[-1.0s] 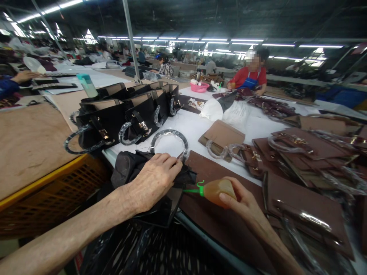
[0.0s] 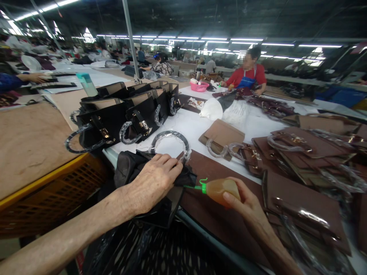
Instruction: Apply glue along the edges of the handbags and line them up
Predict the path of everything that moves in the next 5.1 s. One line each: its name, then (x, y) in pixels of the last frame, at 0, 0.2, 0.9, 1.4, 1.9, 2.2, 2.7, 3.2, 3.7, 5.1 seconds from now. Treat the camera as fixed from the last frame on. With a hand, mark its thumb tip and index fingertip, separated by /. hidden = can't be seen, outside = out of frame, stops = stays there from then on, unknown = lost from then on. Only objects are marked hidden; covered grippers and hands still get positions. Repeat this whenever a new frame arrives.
glue bottle with green nozzle: (221, 191) (220, 192) (218, 191) (219, 196) (221, 206) (221, 212) (223, 218) (222, 222) (224, 230) (218, 213)
right hand: (225, 192)/(226, 182) (222, 193)/(224, 182) (220, 193)/(222, 181) (221, 197)/(223, 185) (224, 207)/(223, 193) (225, 212)/(222, 197) (228, 215)/(223, 199) (227, 220)/(222, 202) (230, 228)/(225, 211) (218, 216)/(224, 199)

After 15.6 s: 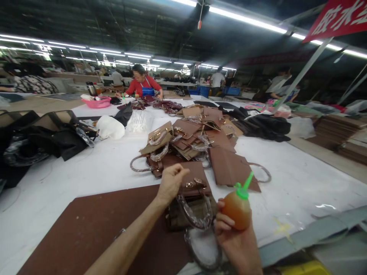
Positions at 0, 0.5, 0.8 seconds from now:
glue bottle with green nozzle: (237, 209) (248, 207) (248, 209)
left hand: (186, 168)/(184, 177) (161, 209)/(160, 202) (168, 189)/(166, 185)
right hand: (241, 206)/(226, 200) (256, 207)/(238, 196) (257, 210)/(239, 200)

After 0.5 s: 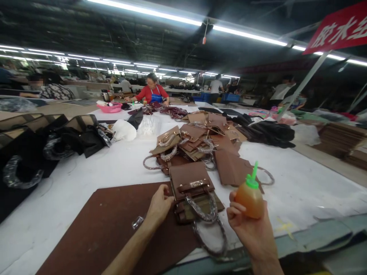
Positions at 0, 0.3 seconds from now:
left hand: (173, 200)/(172, 194) (178, 185)/(176, 181)

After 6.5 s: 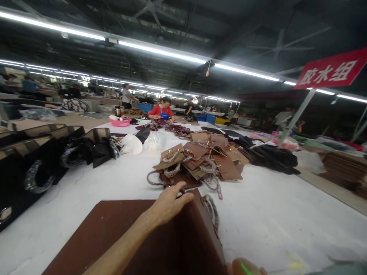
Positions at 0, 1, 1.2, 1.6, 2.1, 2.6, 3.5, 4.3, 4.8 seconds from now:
glue bottle with green nozzle: hidden hidden (214, 202) (190, 193) (203, 203) (170, 206) (165, 215) (153, 230) (160, 218)
brown handbag with beige lining: (197, 233) (143, 225) (149, 228) (134, 232) (134, 250) outside outside outside outside
left hand: (190, 195)/(188, 193) (162, 255)/(157, 253) (161, 255)/(158, 254) (149, 242)/(144, 238) (140, 224)/(139, 223) (63, 258)/(79, 249) (102, 260)/(102, 230) (92, 252)/(87, 254) (87, 233)/(83, 230)

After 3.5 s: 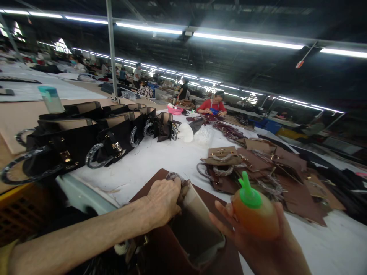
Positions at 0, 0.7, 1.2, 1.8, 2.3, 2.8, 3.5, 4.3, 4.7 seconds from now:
glue bottle with green nozzle: (255, 214) (248, 220) (243, 212) (239, 206) (226, 202) (219, 203) (219, 206) (224, 189) (224, 187)
brown handbag with beige lining: (178, 233) (172, 235) (174, 230) (141, 227) (133, 228) (127, 230) (128, 229) (145, 201) (149, 196)
left hand: (178, 212)/(177, 191) (175, 203)/(171, 202) (184, 190)/(179, 186) (169, 194)/(174, 191) (161, 195)/(162, 190) (157, 197)/(157, 191) (160, 193)/(164, 191) (168, 171)/(170, 172) (170, 171)/(173, 174)
right hand: (279, 200)/(243, 197) (269, 201)/(231, 200) unknown

